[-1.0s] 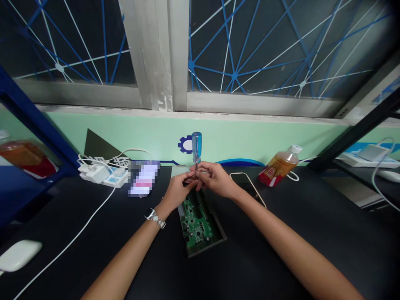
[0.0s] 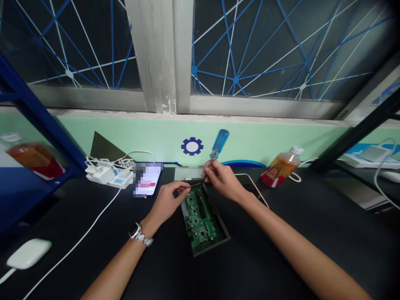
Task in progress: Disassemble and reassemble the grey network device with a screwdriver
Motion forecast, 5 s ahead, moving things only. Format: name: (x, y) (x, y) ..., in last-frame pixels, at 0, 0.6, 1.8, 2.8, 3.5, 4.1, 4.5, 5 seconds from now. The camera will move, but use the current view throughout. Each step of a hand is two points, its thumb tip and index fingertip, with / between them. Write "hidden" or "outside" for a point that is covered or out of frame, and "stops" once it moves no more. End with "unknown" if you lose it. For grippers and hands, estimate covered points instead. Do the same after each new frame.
blue-handled screwdriver: (214, 156) (241, 184) (240, 186) (245, 187) (246, 188) (245, 188) (249, 178) (202, 154)
small screw: hidden (201, 198) (201, 197) (186, 188) (168, 196) hidden hidden hidden
left hand: (190, 189)/(192, 188) (198, 202)/(199, 199) (198, 200)/(199, 201) (182, 189)/(185, 190) (166, 194)/(169, 194) (167, 197)/(171, 200) (183, 188)/(187, 188) (193, 186)/(198, 187)
right hand: (205, 169)/(205, 172) (226, 189)/(231, 188) (226, 189)/(228, 187) (231, 185)/(231, 186) (228, 188)/(228, 190) (226, 189)/(228, 192) (228, 184)/(230, 188) (195, 173)/(198, 176)

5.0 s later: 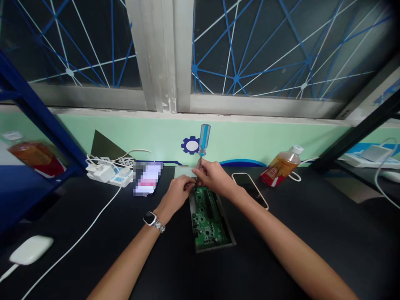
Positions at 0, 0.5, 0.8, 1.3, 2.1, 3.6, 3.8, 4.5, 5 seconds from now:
left hand: (193, 185)/(198, 186) (195, 184)/(199, 182) (195, 185)/(198, 183) (196, 184)/(200, 181) (196, 185)/(200, 183) (198, 181)/(203, 177) (198, 181)/(204, 177) (202, 181)/(200, 177) (202, 182)/(204, 179)
right hand: (195, 172)/(198, 175) (192, 172)/(196, 175) (193, 173)/(196, 175) (191, 164)/(201, 166) (194, 160)/(202, 164) (197, 160)/(199, 160) (198, 160)/(195, 161) (197, 168)/(196, 171) (195, 172)/(197, 171)

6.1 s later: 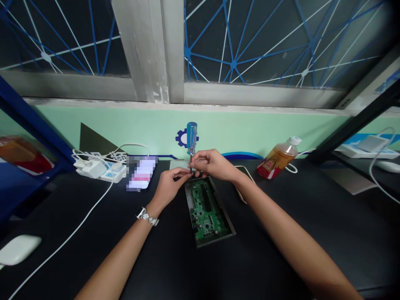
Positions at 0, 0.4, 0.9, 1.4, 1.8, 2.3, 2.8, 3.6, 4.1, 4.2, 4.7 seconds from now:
blue-handled screwdriver: (191, 150) (194, 152) (194, 150) (197, 148) (197, 150) (191, 151) (199, 149) (228, 175) stops
left hand: (191, 176)/(192, 174) (196, 176)/(197, 175) (193, 176)/(194, 173) (191, 177)/(192, 175) (196, 177)/(197, 176) (192, 177)/(193, 175) (184, 179)/(186, 175) (189, 194)/(189, 191) (190, 193)/(191, 193) (190, 192)/(191, 191) (188, 193)/(189, 194)
right hand: (190, 166)/(192, 166) (187, 170)/(188, 171) (188, 170)/(185, 169) (191, 165)/(192, 163) (187, 167)/(187, 165) (187, 170)/(184, 167) (193, 166)/(192, 169) (218, 180)/(223, 178) stops

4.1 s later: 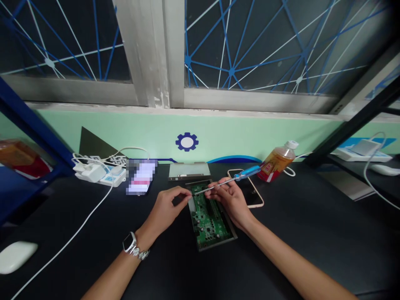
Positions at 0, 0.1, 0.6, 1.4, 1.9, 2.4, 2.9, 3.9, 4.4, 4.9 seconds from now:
blue-handled screwdriver: (230, 180) (230, 180) (229, 180) (238, 179) (236, 180) (236, 178) (222, 188) (217, 183) stops
green circuit board: (208, 217) (208, 217) (208, 217) (208, 217) (208, 217) (208, 217) (208, 217) (200, 212) (192, 214) (189, 213)
small screw: (192, 195) (192, 194) (190, 194) (181, 187) hidden hidden hidden hidden hidden hidden
left hand: (190, 196)/(192, 197) (190, 196)/(192, 194) (188, 196)/(189, 198) (178, 190)/(180, 192) (160, 196)/(163, 196) (163, 195)/(167, 197) (187, 187)/(192, 183) (188, 180)/(190, 180) (184, 177)/(186, 182) (185, 181)/(177, 190)
right hand: (217, 185)/(222, 184) (218, 185)/(222, 183) (218, 185)/(221, 183) (224, 178)/(225, 184) (221, 181)/(223, 187) (224, 178)/(225, 190) (223, 194)/(229, 203) (197, 198)/(203, 200) (191, 198)/(197, 206) (190, 198)/(196, 205)

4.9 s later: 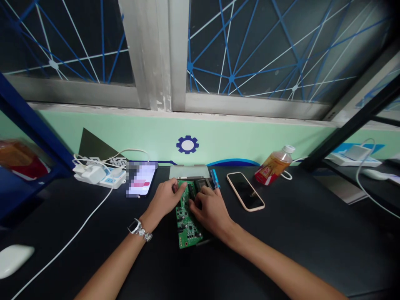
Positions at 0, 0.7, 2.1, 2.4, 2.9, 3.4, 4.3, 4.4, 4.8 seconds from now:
green circuit board: (191, 215) (183, 215) (195, 194) (196, 196) (199, 193) (209, 195) (204, 177) (202, 178) (202, 190)
left hand: (187, 183)/(178, 193) (180, 184)/(170, 193) (178, 180)/(181, 178) (183, 186)/(186, 180) (189, 186)/(184, 173) (195, 204)/(200, 175) (187, 186)/(189, 176) (184, 184)/(186, 177) (193, 191)/(197, 186)
right hand: (191, 200)/(197, 207) (180, 202)/(187, 210) (209, 194)/(209, 194) (209, 195)/(205, 191) (208, 196)/(204, 183) (205, 206)/(201, 204) (212, 194)/(221, 202) (211, 194)/(216, 197) (204, 211)/(201, 201)

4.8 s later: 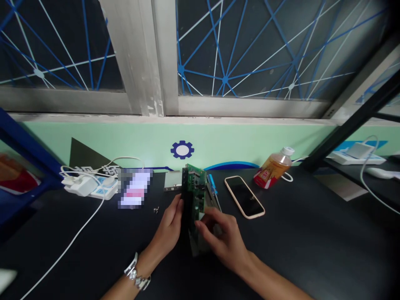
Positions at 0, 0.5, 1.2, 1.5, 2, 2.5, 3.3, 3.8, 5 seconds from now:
green circuit board: (194, 203) (201, 191) (191, 208) (194, 211) (201, 209) (196, 206) (193, 211) (197, 207) (200, 211)
left hand: (185, 202)/(191, 196) (184, 200)/(185, 196) (182, 198)/(178, 178) (188, 203)/(186, 183) (185, 198)/(187, 193) (185, 203)/(192, 195) (192, 204)/(191, 191) (180, 196)/(182, 184) (188, 205)/(192, 189)
right hand: (197, 225)/(194, 214) (211, 204)/(208, 216) (211, 219)/(199, 195) (202, 225)/(197, 194) (209, 212)/(199, 193) (202, 207)/(198, 194) (206, 203)/(191, 204) (209, 205)/(203, 193) (201, 219)/(192, 196)

